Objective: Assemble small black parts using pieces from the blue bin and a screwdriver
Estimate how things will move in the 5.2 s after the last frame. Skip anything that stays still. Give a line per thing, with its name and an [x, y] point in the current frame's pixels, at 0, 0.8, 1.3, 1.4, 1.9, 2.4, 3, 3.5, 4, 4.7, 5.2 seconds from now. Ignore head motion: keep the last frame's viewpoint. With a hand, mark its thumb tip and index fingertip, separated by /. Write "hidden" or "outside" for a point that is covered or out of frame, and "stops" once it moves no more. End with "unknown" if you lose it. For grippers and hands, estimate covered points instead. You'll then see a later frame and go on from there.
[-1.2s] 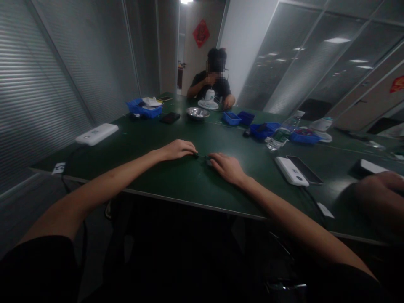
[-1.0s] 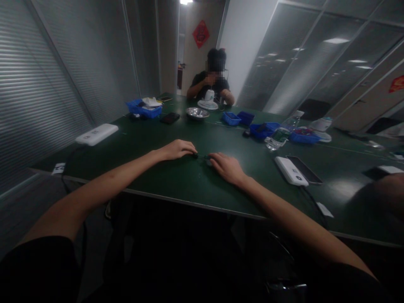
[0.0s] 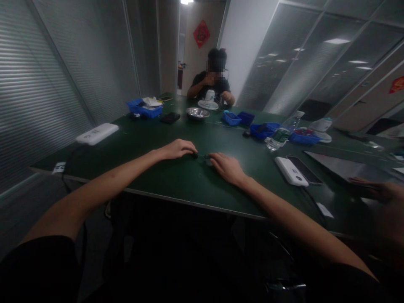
small black plastic part: [194, 156] [195, 156] [195, 156] [195, 156] [197, 157] [195, 154] [162, 138] hidden hidden hidden [176, 144]
left hand: [192, 153]/[198, 154] [192, 154]/[200, 154] [193, 155]/[198, 154] [193, 156]/[199, 155] [194, 158]/[201, 151] [193, 155]/[196, 154] [161, 138]/[162, 136] [140, 129]/[137, 129] [134, 128]/[134, 125] [135, 128]/[134, 128] [175, 143]/[175, 142]

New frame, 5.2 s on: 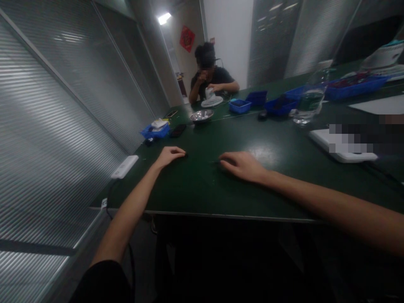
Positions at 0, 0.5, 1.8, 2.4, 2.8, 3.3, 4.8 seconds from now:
small black plastic part: [186, 156] [203, 164] [205, 163] [159, 151] hidden hidden [206, 163]
left hand: [184, 155]/[184, 154] [201, 165]/[204, 157] [203, 165]/[207, 160] [159, 151]/[158, 149] [153, 152]/[152, 149] [153, 153]/[152, 150] [204, 163]/[208, 159]

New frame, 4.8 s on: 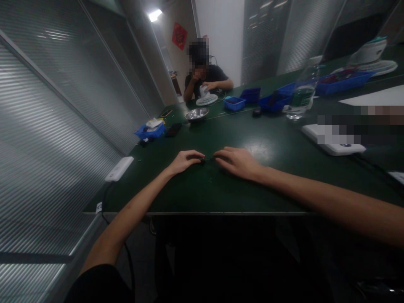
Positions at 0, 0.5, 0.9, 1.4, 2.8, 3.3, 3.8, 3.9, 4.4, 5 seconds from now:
small black plastic part: [203, 162] [204, 162] [204, 163] [172, 150] [155, 151] [155, 151] [155, 150] [155, 150] [163, 152] [200, 162]
left hand: [200, 162]/[204, 157] [201, 163]/[206, 159] [202, 165]/[206, 158] [170, 151]/[173, 147] [146, 155]/[144, 155] [151, 150]/[152, 148] [153, 151]/[153, 149] [153, 151]/[153, 149] [164, 153]/[163, 151] [199, 162]/[200, 159]

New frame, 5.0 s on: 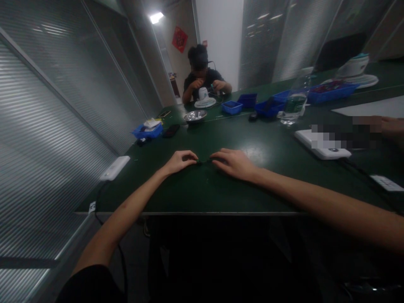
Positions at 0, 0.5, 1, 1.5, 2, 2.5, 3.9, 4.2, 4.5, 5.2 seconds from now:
small black plastic part: [198, 162] [198, 163] [202, 165] [202, 166] [185, 154] hidden [199, 163] stops
left hand: [197, 163]/[198, 160] [196, 162]/[197, 160] [199, 166]/[202, 163] [199, 167]/[204, 158] [184, 155]/[186, 152] [150, 151]/[151, 149] [196, 164]/[200, 162] [196, 164]/[199, 161] [196, 164]/[200, 161] [197, 164]/[201, 155]

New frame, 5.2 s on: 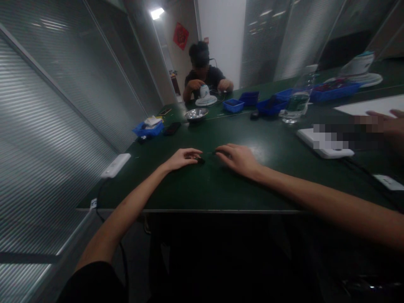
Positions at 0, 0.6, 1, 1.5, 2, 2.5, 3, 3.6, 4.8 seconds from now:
small black plastic part: [201, 161] [200, 160] [200, 160] [200, 160] [200, 160] [202, 160] [152, 148] hidden hidden
left hand: [198, 162]/[202, 153] [189, 155]/[190, 149] [186, 155]/[188, 149] [165, 148]/[166, 143] [170, 148]/[170, 143] [201, 161]/[205, 157] [152, 148]/[152, 144] [145, 150]/[144, 147] [146, 149]/[146, 147]

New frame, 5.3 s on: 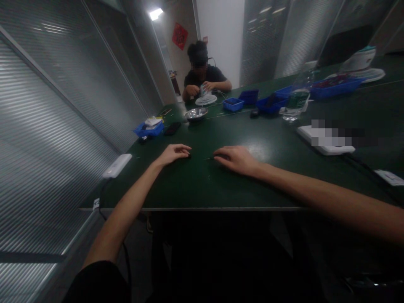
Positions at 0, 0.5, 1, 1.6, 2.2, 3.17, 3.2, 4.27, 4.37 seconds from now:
small black plastic part: [189, 156] [199, 162] [199, 162] [201, 162] [189, 152] [154, 148] stops
left hand: [187, 156]/[190, 150] [198, 164]/[203, 153] [198, 165]/[204, 154] [198, 164]/[204, 156] [187, 155]/[189, 147] [146, 148]/[149, 144] [146, 148]/[149, 143] [150, 147]/[150, 144] [150, 147]/[150, 144]

